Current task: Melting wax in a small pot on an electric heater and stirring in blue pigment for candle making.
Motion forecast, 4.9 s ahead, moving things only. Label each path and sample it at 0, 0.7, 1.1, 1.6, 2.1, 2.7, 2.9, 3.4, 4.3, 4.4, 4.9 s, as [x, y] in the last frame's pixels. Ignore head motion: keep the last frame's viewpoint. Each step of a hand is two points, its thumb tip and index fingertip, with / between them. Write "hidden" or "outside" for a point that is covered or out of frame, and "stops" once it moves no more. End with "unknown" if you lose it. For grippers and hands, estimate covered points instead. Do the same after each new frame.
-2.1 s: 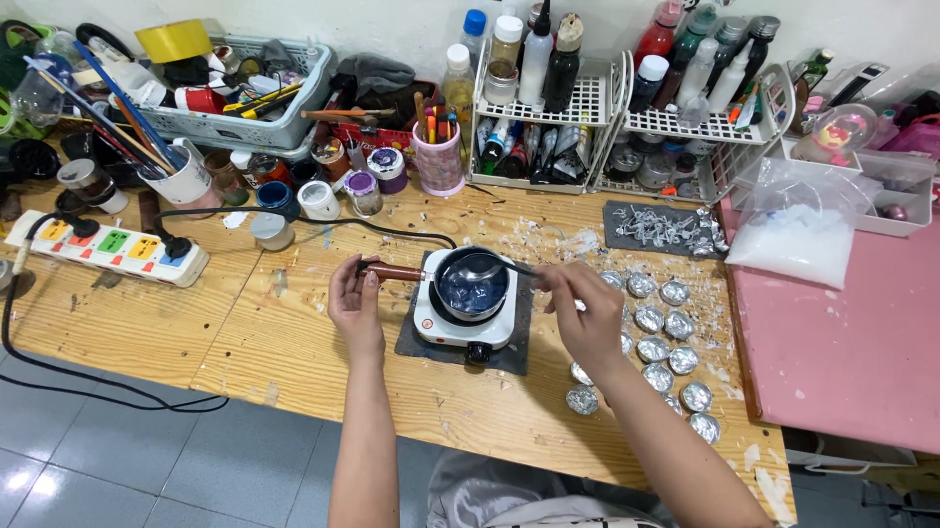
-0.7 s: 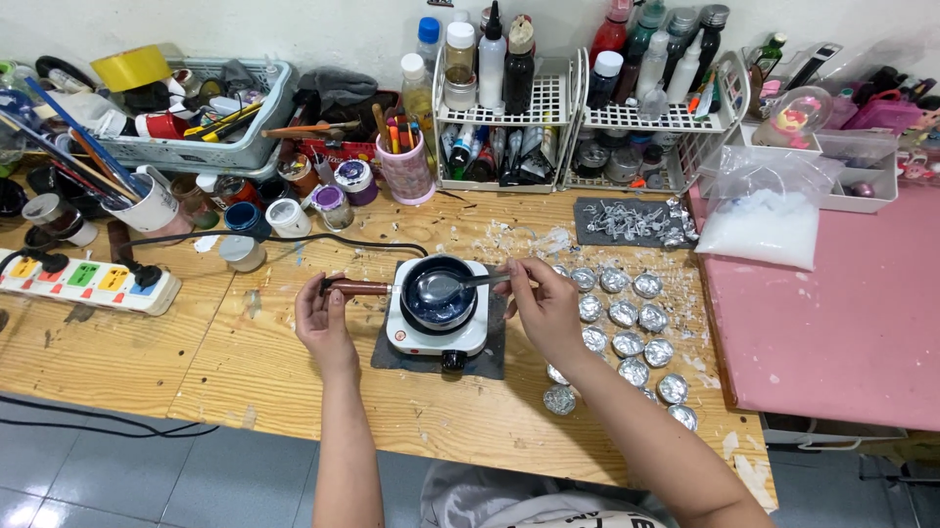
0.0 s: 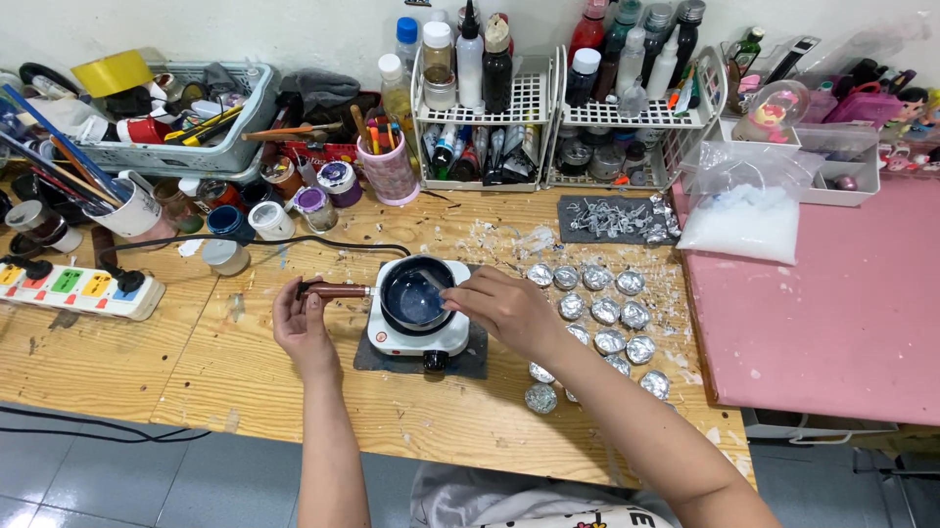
metal spoon: [436, 285] [453, 274] [433, 291] [445, 283] [452, 288] [437, 277] [442, 273] [437, 274] [436, 272] [424, 264] [400, 307]
right hand: [452, 311]/[445, 298] [477, 276]/[468, 270] [453, 310]/[444, 296] [456, 294]/[459, 284] [459, 282]/[463, 280] [445, 287]/[449, 277] [451, 281]/[460, 278] [457, 258]/[453, 262] [438, 244]/[452, 253] [424, 240]/[439, 245] [406, 316]/[412, 304]

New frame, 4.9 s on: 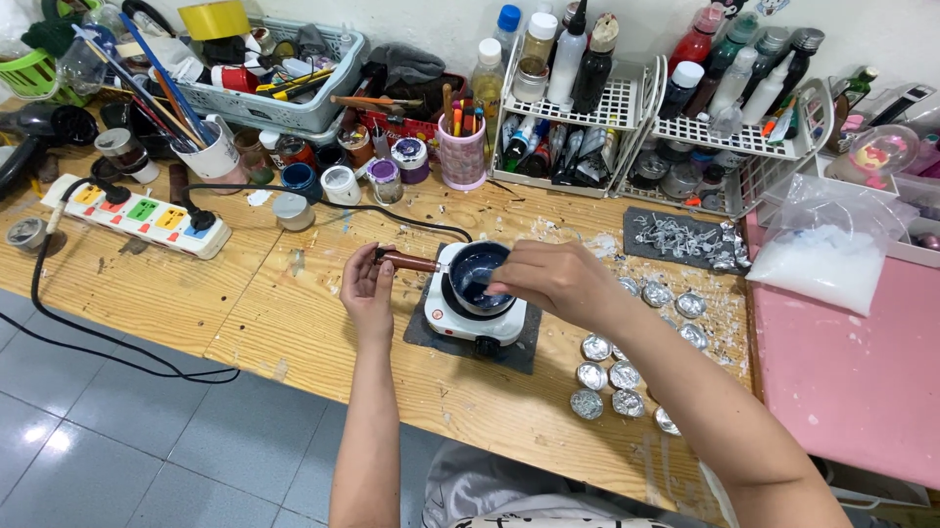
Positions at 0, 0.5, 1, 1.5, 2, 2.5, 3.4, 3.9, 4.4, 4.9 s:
metal spoon: [486, 282] [521, 264] [525, 257] [527, 237] [516, 256] [511, 269] [524, 275] [535, 267] [545, 287] [578, 276]
right hand: [492, 291]/[498, 281] [525, 255]/[529, 262] [564, 220]/[551, 235] [566, 217]/[560, 220] [521, 264]/[531, 258] [533, 256]/[528, 259] [529, 254]/[536, 266] [558, 264]/[563, 268] [582, 286]/[583, 297] [631, 251]/[622, 267]

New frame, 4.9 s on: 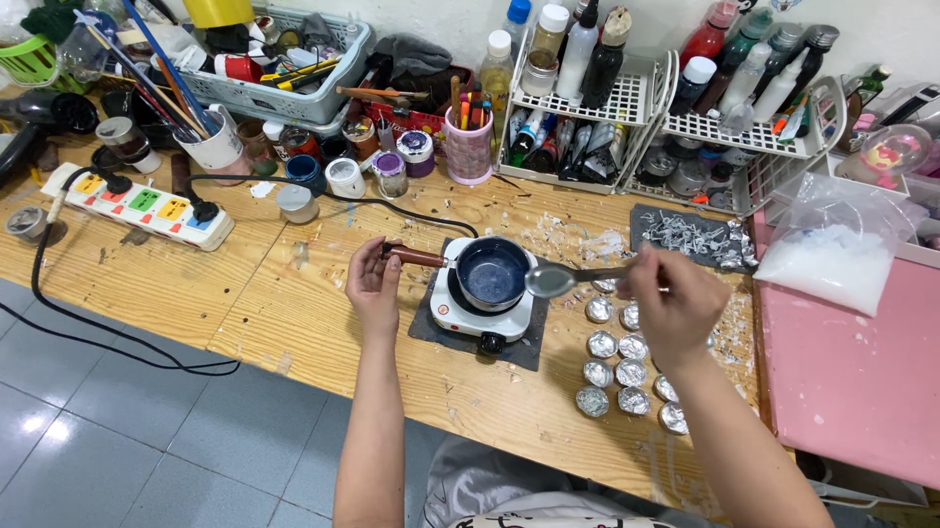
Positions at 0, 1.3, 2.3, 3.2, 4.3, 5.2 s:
metal spoon: [585, 274] [534, 246] [525, 252] [531, 237] [530, 261] [525, 270]
left hand: [395, 258]/[382, 238] [396, 258]/[383, 238] [397, 258]/[383, 239] [396, 259]/[383, 240] [357, 271]/[350, 249] [497, 368]/[481, 355]
right hand: [639, 250]/[629, 266] [550, 245]/[562, 251] [529, 260]/[537, 253] [578, 213]/[569, 223] [553, 236]/[545, 248] [542, 271]/[551, 267]

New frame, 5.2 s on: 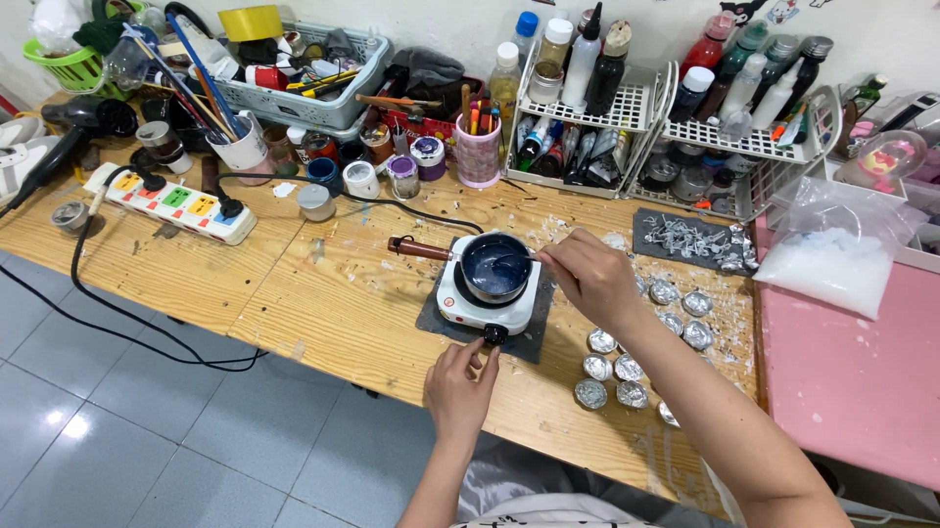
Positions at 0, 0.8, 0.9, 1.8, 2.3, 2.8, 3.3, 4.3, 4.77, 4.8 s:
metal spoon: [523, 257] [527, 254] [533, 258] [535, 259] [529, 275] [527, 280] [520, 266] [531, 255] [540, 247] [541, 247]
left hand: [498, 354]/[484, 342] [505, 345]/[486, 355] [506, 346]/[487, 356] [507, 342]/[486, 354] [507, 347]/[484, 351] [418, 335]/[410, 338] [385, 258]/[365, 233] [413, 234]/[420, 259] [411, 245]/[418, 268] [410, 246]/[418, 267]
right hand: [538, 258]/[547, 255] [540, 254]/[549, 255] [543, 252]/[545, 251] [546, 260]/[547, 254] [546, 303]/[542, 283] [562, 308]/[545, 293] [550, 289]/[538, 276] [555, 267]/[551, 258] [566, 257]/[559, 246] [568, 257]/[560, 246]

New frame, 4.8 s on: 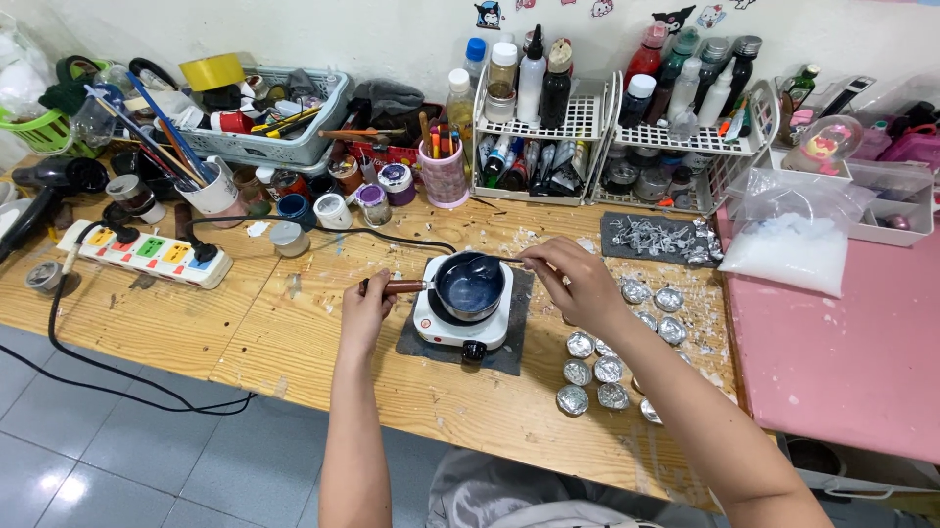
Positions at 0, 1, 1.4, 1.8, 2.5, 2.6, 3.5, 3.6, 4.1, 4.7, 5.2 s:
small blue pot with wooden handle: [468, 286] [529, 287] [566, 291] [576, 290] [577, 288] [576, 288] [570, 275] [567, 272] [548, 254] stops
metal spoon: [505, 260] [584, 268] [616, 270] [628, 272] [625, 272] [625, 271] [637, 253] [642, 250] [644, 258] [630, 266] [626, 261]
left hand: [384, 271]/[394, 291] [433, 281]/[446, 301] [468, 287]/[485, 312] [481, 290]/[498, 314] [483, 287]/[498, 311] [484, 287]/[499, 311] [480, 274]/[494, 298] [478, 272]/[490, 298] [452, 260]/[467, 291] stops
right hand: [532, 266]/[523, 257] [611, 258]/[603, 251] [651, 255]/[637, 256] [657, 264]/[650, 260] [679, 241]/[663, 248] [678, 240]/[664, 248] [698, 220]/[683, 228] [704, 218]/[689, 225] [698, 232]/[686, 238] [664, 247]/[655, 251] [653, 257]/[647, 255]

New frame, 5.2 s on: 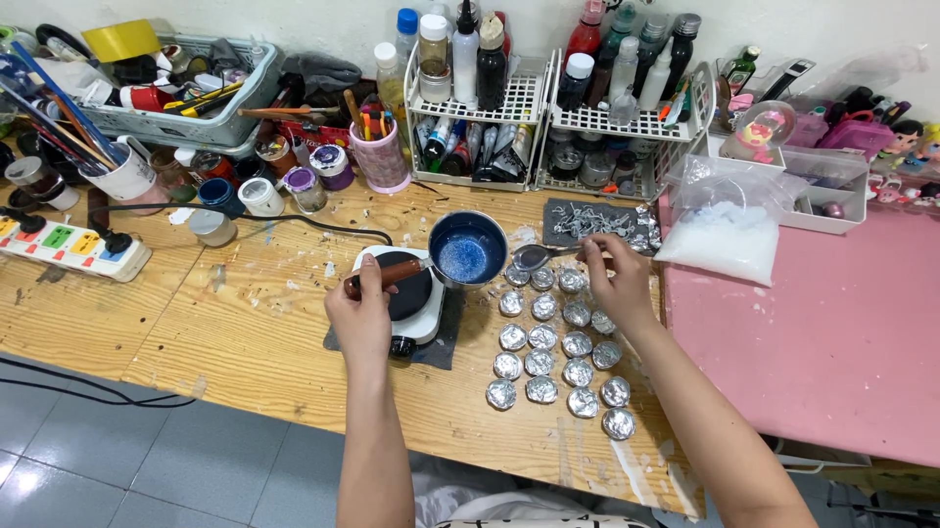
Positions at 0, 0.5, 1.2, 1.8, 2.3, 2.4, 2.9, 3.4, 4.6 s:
small blue pot with wooden handle: [467, 248] [465, 269] [467, 323] [479, 309] [489, 299] [491, 298] [489, 296] [477, 296] [490, 297]
metal spoon: [560, 251] [585, 251] [536, 299] [521, 295] [539, 285] [543, 282] [580, 254] [596, 256] [574, 260]
left hand: [368, 257]/[391, 284] [364, 280]/[387, 304] [377, 349]/[402, 373] [406, 350]/[435, 364] [415, 335]/[442, 344] [417, 332]/[445, 343] [412, 330]/[438, 337] [397, 334]/[423, 343] [415, 327]/[442, 339]
right hand: [586, 246]/[581, 244] [632, 237]/[621, 241] [583, 281]/[575, 281] [544, 295]/[538, 288] [579, 262]/[569, 265] [585, 258]/[574, 263] [636, 229]/[621, 234] [641, 235]/[631, 239] [627, 240]/[615, 244]

